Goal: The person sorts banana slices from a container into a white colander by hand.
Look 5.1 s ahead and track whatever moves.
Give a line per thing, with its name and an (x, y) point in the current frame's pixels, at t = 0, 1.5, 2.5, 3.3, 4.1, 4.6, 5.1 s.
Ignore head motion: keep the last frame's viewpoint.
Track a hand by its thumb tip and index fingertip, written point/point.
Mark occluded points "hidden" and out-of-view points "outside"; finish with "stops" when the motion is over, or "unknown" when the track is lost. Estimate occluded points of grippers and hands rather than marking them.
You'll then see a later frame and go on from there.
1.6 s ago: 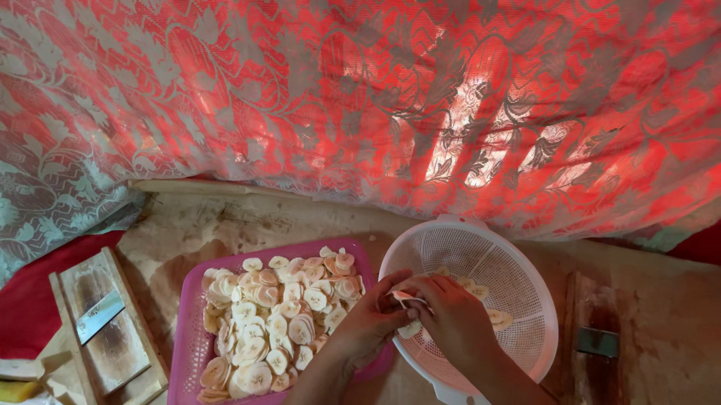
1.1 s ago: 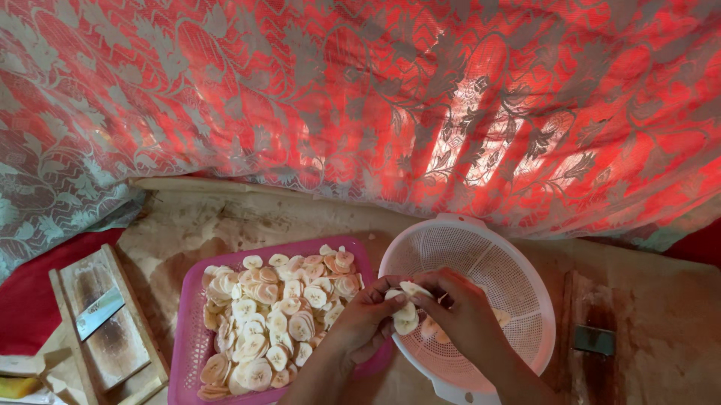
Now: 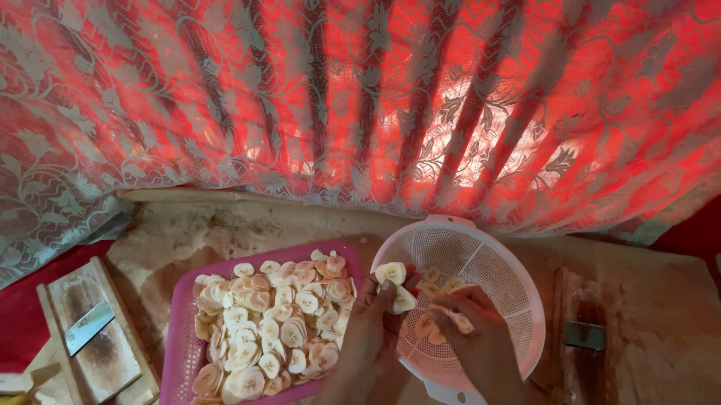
bunch of banana slices: (395, 285) (396, 294) (415, 279) (406, 279) (412, 294) stops
left hand: (388, 282)/(396, 265) (391, 296)/(398, 284) (398, 284)/(409, 271) (393, 274)/(405, 277) (409, 290)/(419, 285) (409, 291)/(416, 291) (413, 294)/(414, 294)
right hand: (432, 314)/(437, 299) (408, 328)/(417, 318) (445, 283)/(440, 275) (449, 278)/(447, 265) (423, 304)/(411, 273) (425, 304)/(416, 276) (427, 297)/(421, 281)

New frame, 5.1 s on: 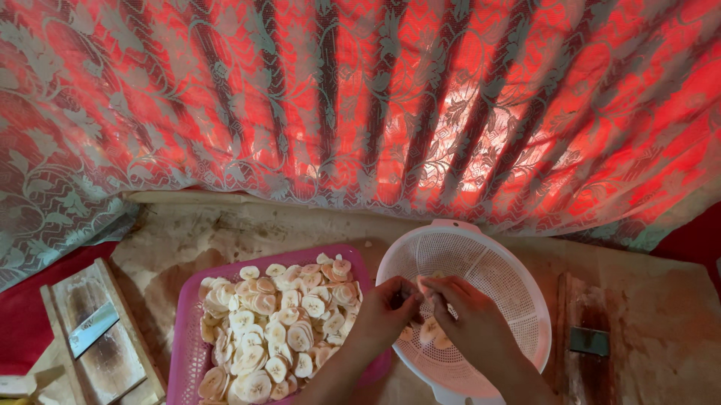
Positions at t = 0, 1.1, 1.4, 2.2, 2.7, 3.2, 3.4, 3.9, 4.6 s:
bunch of banana slices: (422, 295) (428, 308) (435, 300) (437, 294) (436, 298) (421, 305) (428, 314) hidden hidden
left hand: (418, 297)/(419, 297) (420, 294)/(421, 290) (435, 314)/(425, 298) (423, 308)/(430, 288) (424, 308)/(428, 277) (412, 311)/(413, 282) (421, 324)/(424, 292) (346, 269)/(349, 260) (344, 251)/(347, 250)
right hand: (433, 300)/(427, 284) (450, 339)/(459, 324) (445, 313)/(454, 303) (469, 302)/(459, 280) (447, 323)/(445, 291) (441, 320)/(436, 296) (430, 333)/(426, 306) (458, 320)/(456, 306) (453, 322)/(440, 305)

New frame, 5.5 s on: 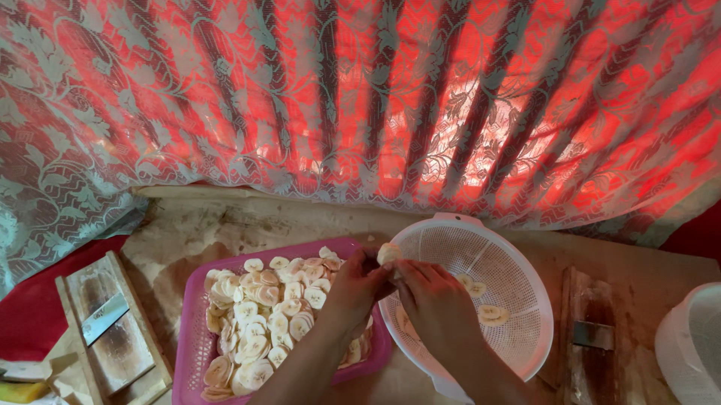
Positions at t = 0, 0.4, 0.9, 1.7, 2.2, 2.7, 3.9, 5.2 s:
bunch of banana slices: (389, 255) (404, 251) (407, 256) (402, 254) (401, 249) (404, 253) (415, 262) (422, 269)
left hand: (390, 263)/(389, 253) (408, 260)/(403, 244) (407, 264)/(405, 246) (398, 264)/(401, 246) (383, 248)/(401, 243) (400, 260)/(403, 246) (409, 271)/(416, 252) (411, 278)/(417, 258)
right hand: (399, 287)/(399, 269) (426, 268)/(417, 253) (455, 251)/(452, 249) (415, 289)/(413, 266) (450, 256)/(449, 259) (415, 275)/(412, 257) (425, 277)/(419, 262) (427, 284)/(424, 255)

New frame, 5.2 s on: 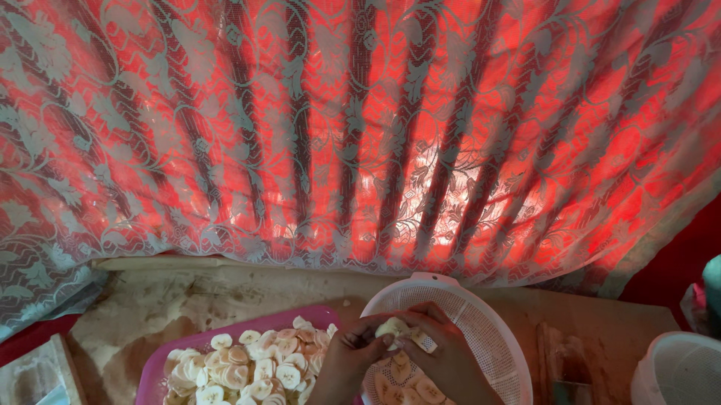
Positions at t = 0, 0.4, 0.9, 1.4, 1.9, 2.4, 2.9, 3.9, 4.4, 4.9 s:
left hand: (386, 339)/(391, 317) (385, 331)/(391, 323) (378, 323)/(386, 327) (380, 332)/(383, 311) (388, 343)/(386, 321) (387, 335)/(391, 326) (389, 336)/(391, 329) (277, 328)/(284, 322) (357, 340)/(362, 317) (285, 350)/(291, 319)
right hand: (401, 345)/(396, 315) (413, 333)/(412, 325) (416, 332)/(413, 321) (397, 348)/(393, 326) (394, 343)/(398, 331) (427, 318)/(422, 302) (412, 336)/(405, 322) (421, 323)/(409, 316) (389, 335)/(383, 318) (412, 344)/(402, 346)

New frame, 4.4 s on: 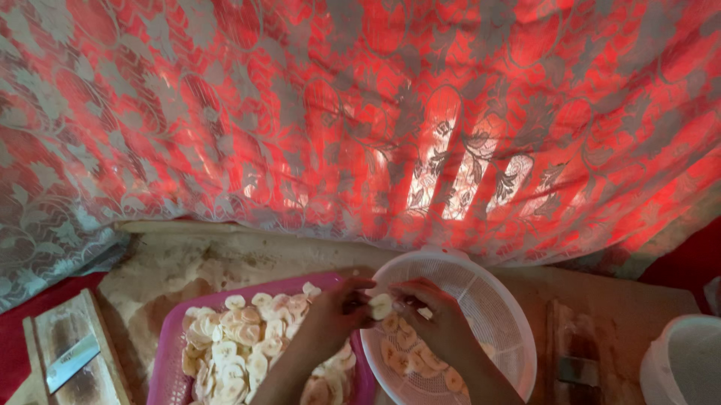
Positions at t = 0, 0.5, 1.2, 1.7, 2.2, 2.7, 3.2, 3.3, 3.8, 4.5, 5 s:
bunch of banana slices: hidden hidden (299, 325) (383, 310) (400, 308) stops
left hand: (367, 310)/(373, 289) (297, 317)/(303, 288) (301, 337)/(302, 321) (359, 287)/(384, 297) (388, 319)/(402, 291) (390, 317)/(400, 290) (388, 308)/(402, 291) (389, 308)/(402, 292) (393, 309)/(404, 292) (393, 309)/(402, 296) (388, 313)/(399, 292)
right hand: (399, 308)/(394, 290) (421, 317)/(411, 319) (406, 316)/(397, 315) (388, 319)/(382, 291) (444, 282)/(438, 281) (394, 330)/(391, 304) (407, 312)/(394, 300) (409, 313)/(395, 301) (406, 315)/(396, 298) (421, 299)/(432, 295) (443, 302)/(442, 298)

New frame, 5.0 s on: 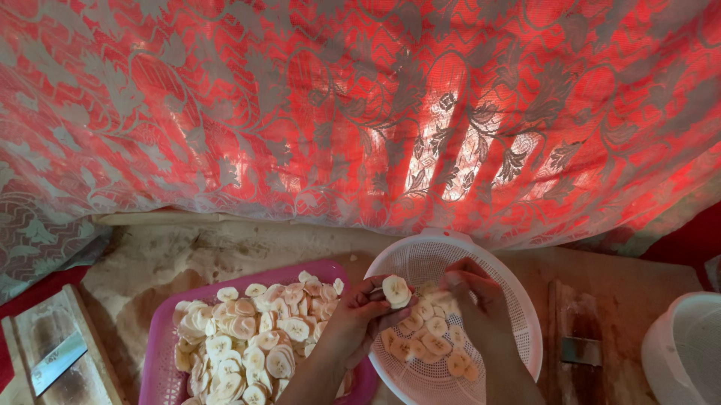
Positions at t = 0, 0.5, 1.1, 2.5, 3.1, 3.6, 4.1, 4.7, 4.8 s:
bunch of banana slices: (397, 291) (402, 293) (399, 294) (405, 305) (408, 304) (410, 303) (406, 302) hidden hidden
left hand: (387, 301)/(398, 279) (393, 298)/(403, 285) (388, 294)/(400, 291) (395, 301)/(406, 290) (396, 300)/(408, 292) (399, 302)/(408, 293) (398, 299)/(396, 275) (299, 295)/(304, 276) (292, 290)/(300, 280)
right hand: (443, 287)/(442, 283) (402, 314)/(398, 280) (403, 311)/(401, 285) (436, 287)/(432, 275) (461, 276)/(459, 264) (424, 303)/(417, 292) (421, 300)/(418, 283) (459, 273)/(450, 284) (451, 274)/(444, 283)

